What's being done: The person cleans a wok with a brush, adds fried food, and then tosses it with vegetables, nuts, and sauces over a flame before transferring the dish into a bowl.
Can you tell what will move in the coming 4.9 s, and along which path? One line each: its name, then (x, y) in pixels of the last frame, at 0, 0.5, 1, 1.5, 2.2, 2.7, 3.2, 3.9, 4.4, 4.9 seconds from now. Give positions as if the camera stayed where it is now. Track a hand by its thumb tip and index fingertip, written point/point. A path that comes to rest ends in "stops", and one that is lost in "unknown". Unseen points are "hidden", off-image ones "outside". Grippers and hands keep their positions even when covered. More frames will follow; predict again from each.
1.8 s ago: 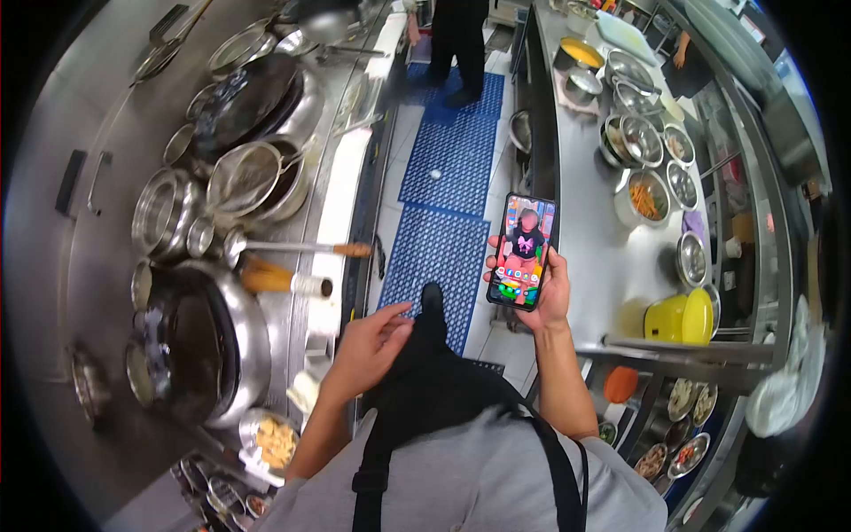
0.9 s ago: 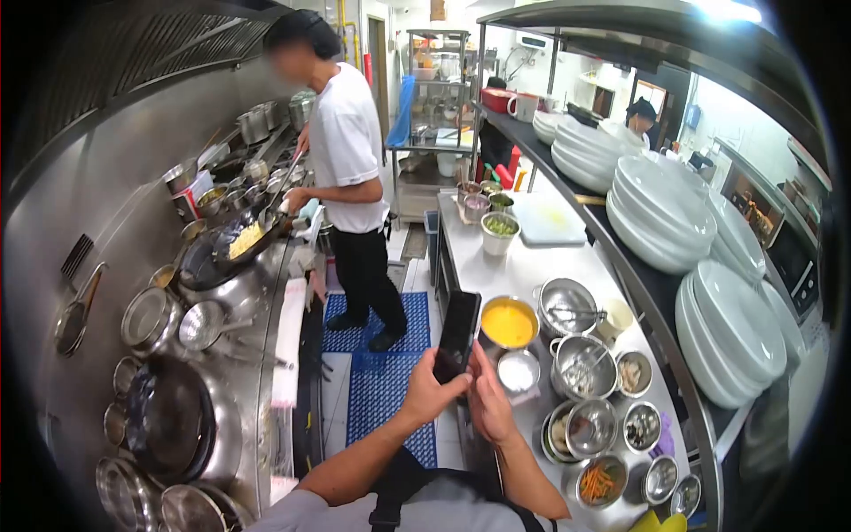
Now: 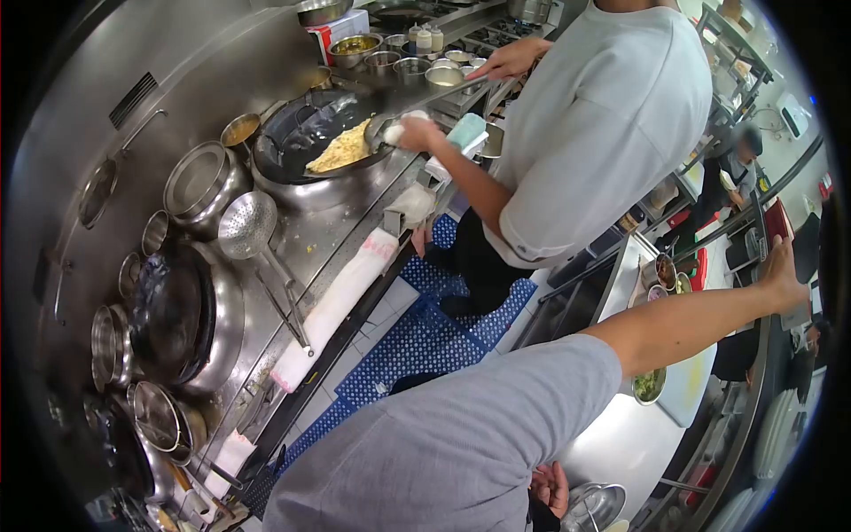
black smartphone: (804, 249) (799, 209) hidden hidden hidden hidden hidden hidden hidden hidden
left hand: (794, 289)/(781, 235) (797, 222)/(782, 197) (797, 265)/(793, 236) (800, 271)/(795, 242) (628, 391)/(628, 369) (406, 458)/(410, 445) (292, 512)/(293, 494) outside outside (160, 525)/(151, 523)
right hand: (537, 487)/(558, 465) (571, 462)/(586, 443) (574, 472)/(591, 457) (568, 476)/(585, 461) (526, 493)/(539, 476) (460, 500)/(472, 473) (442, 424)/(449, 400) (215, 471)/(216, 462) (227, 473)/(238, 472) (265, 485)/(260, 478)

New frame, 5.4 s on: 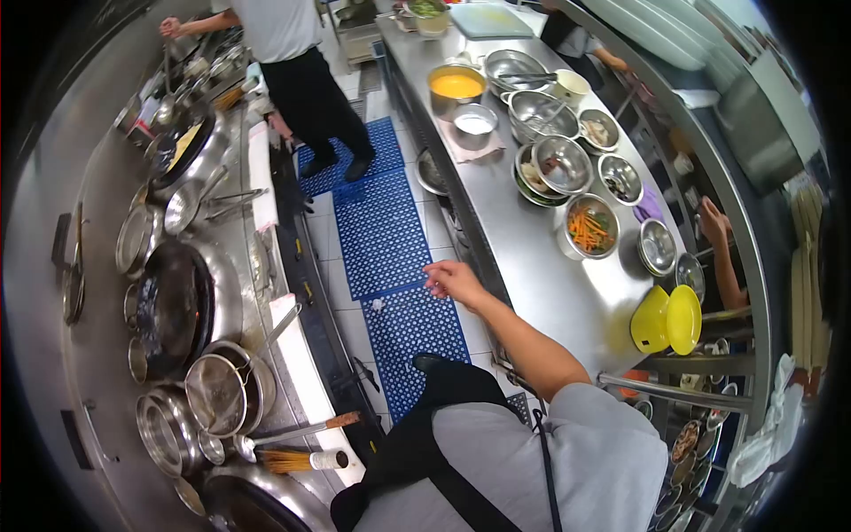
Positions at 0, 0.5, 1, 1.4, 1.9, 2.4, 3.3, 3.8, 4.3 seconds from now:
small steel bowl: (562, 164) (563, 164) (551, 165) (495, 221) (377, 259) (258, 524) outside outside (460, 260)
left hand: (337, 456)/(323, 448) (360, 445)/(358, 434) (422, 317)/(427, 308) (467, 230)/(468, 234) (359, 288)/(363, 297) outside outside outside (428, 279)/(424, 284)
right hand: (432, 271)/(426, 271) (581, 179)/(578, 196) (576, 183)/(573, 191) (527, 234)/(526, 241) (454, 280)/(452, 284) (372, 392)/(376, 393) (368, 445)/(369, 444) (417, 347)/(414, 348) (429, 347)/(420, 346)

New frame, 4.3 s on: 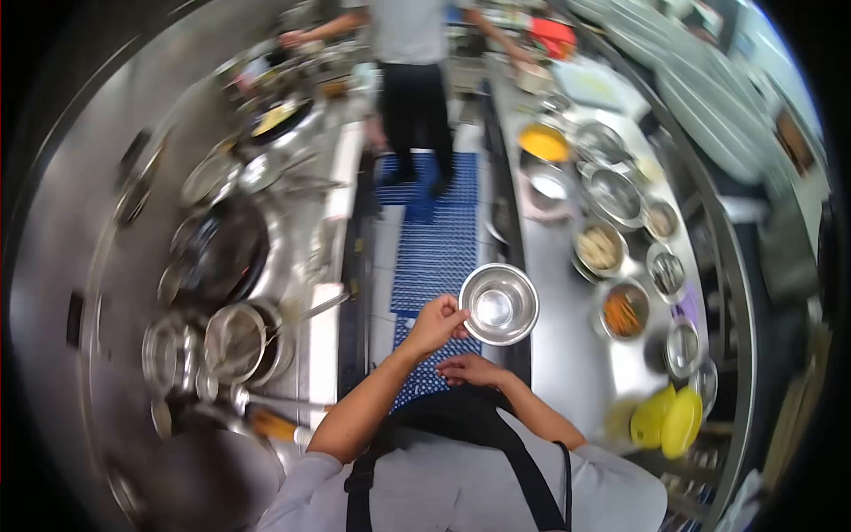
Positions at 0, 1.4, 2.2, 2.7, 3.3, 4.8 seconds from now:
wire mesh strainer: (235, 342) (206, 362) (187, 452) (209, 500) (187, 474) (211, 486)
left hand: (466, 310)/(462, 314) outside outside outside outside (250, 483)/(247, 481)
right hand: (445, 371)/(438, 368) (292, 370)/(293, 369) (235, 452)/(232, 451) (246, 483)/(249, 486) (241, 465)/(235, 462) (324, 419)/(312, 406)

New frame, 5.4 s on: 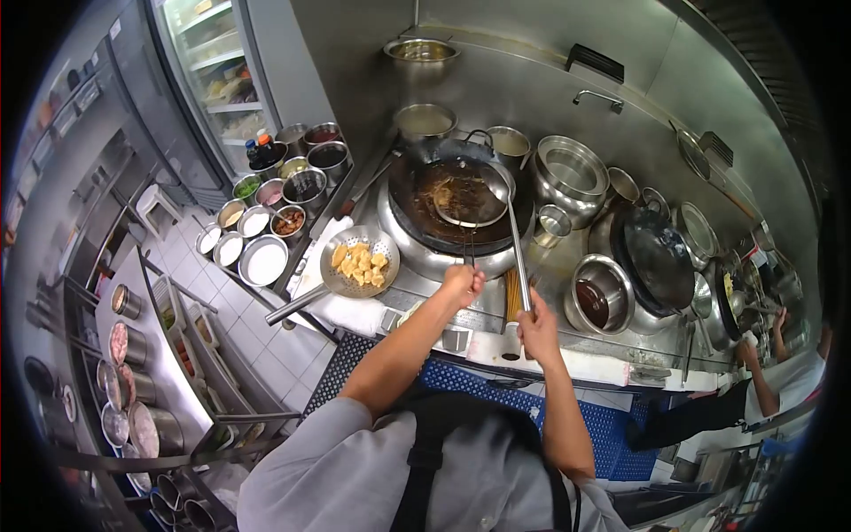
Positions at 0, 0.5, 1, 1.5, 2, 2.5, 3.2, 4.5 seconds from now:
wire mesh strainer: (471, 194) (470, 196) (471, 193) (476, 198) (574, 250) (609, 286) stops
steel ingredient bowl: hidden hidden hidden hidden outside outside outside (662, 445)
long steel ladle with wooden handle: (499, 181) (465, 171) (477, 176) (485, 185) (634, 266) (667, 514) outside (703, 485)
left hand: (474, 274)/(477, 270) (464, 279)/(464, 271) (462, 277)/(463, 270) (468, 286)/(472, 277) (541, 343)/(545, 345) (588, 391)/(586, 394) (549, 515)/(545, 519) (645, 435)/(644, 433)
right hand: (519, 314)/(528, 287) (503, 267)/(509, 246) (501, 266)/(498, 255) (512, 280)/(507, 277) (596, 416)/(592, 394) outside outside outside

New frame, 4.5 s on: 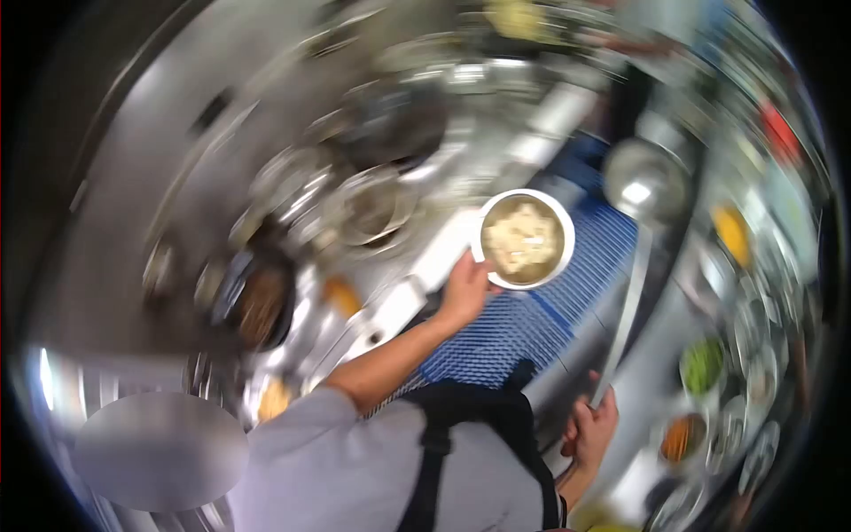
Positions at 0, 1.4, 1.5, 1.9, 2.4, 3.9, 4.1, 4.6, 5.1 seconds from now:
steel ingredient bowl: (523, 238) (164, 375) (181, 386) (223, 392) (332, 282) hidden hidden hidden hidden
long steel ladle with wooden handle: (645, 181) (243, 312) (239, 301) (298, 237) hidden (332, 260) stops
left hand: (488, 261)/(491, 257) (183, 392)/(190, 402) (197, 404)/(204, 412) (226, 415)/(234, 417) (317, 313)/(320, 305) (324, 388)/(301, 385) (301, 373)/(278, 372) (415, 203)/(414, 201) (487, 155)/(485, 157)
right hand: (578, 407)/(594, 377) (283, 347)/(278, 338) (278, 337)/(269, 321) (368, 335)/(358, 309) (456, 328)/(458, 323) (447, 255)/(445, 251) (451, 255)/(448, 252) (579, 105)/(581, 103) (586, 69)/(587, 65)

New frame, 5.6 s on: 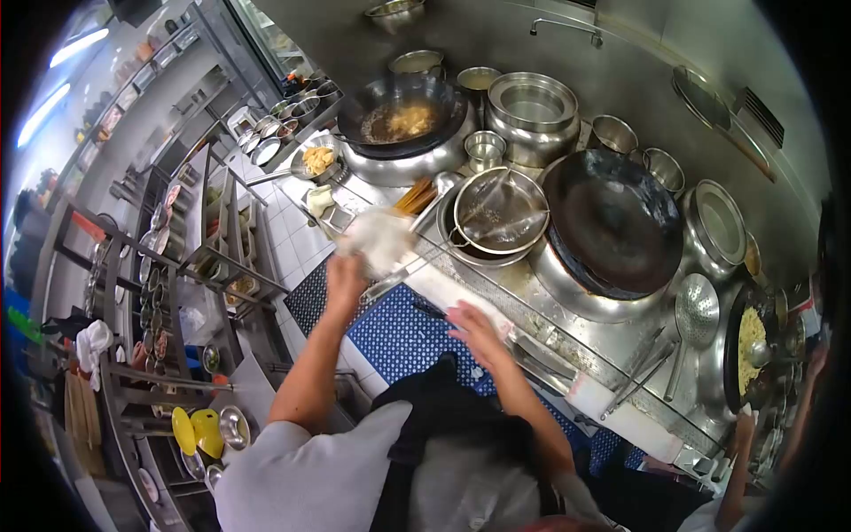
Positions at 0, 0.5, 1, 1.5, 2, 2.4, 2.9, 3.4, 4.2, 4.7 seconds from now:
wire mesh strainer: (501, 210) (504, 190) (468, 197) (624, 173) (613, 207) (611, 218) (633, 218) (647, 220) (635, 181) (595, 156)
grey-beige rag: (378, 239) (428, 251) (449, 248) (450, 231) (546, 146) (605, 154) (625, 157) (500, 181) (306, 282) hidden
steel oil pot: (485, 225) (485, 225) (494, 222) (491, 193) (571, 169) (603, 164) (634, 157) (538, 164) (489, 233) (489, 233)
left hand: (358, 256)/(368, 258) (416, 240)/(425, 246) (457, 240)/(458, 239) (447, 204)/(447, 204) (560, 154)/(545, 152) (618, 181)/(613, 169) (630, 184)/(627, 180) (521, 179)/(511, 179) (308, 272)/(311, 281) (388, 268)/(388, 268)
right hand: (458, 315)/(459, 301) (436, 286)/(435, 273) (481, 300)/(476, 295) (626, 313)/(628, 288) (635, 327)/(629, 317) (622, 321)/(615, 315) (634, 325)/(628, 318) (653, 324)/(650, 309) (663, 183)/(663, 168) (568, 271)/(579, 255)

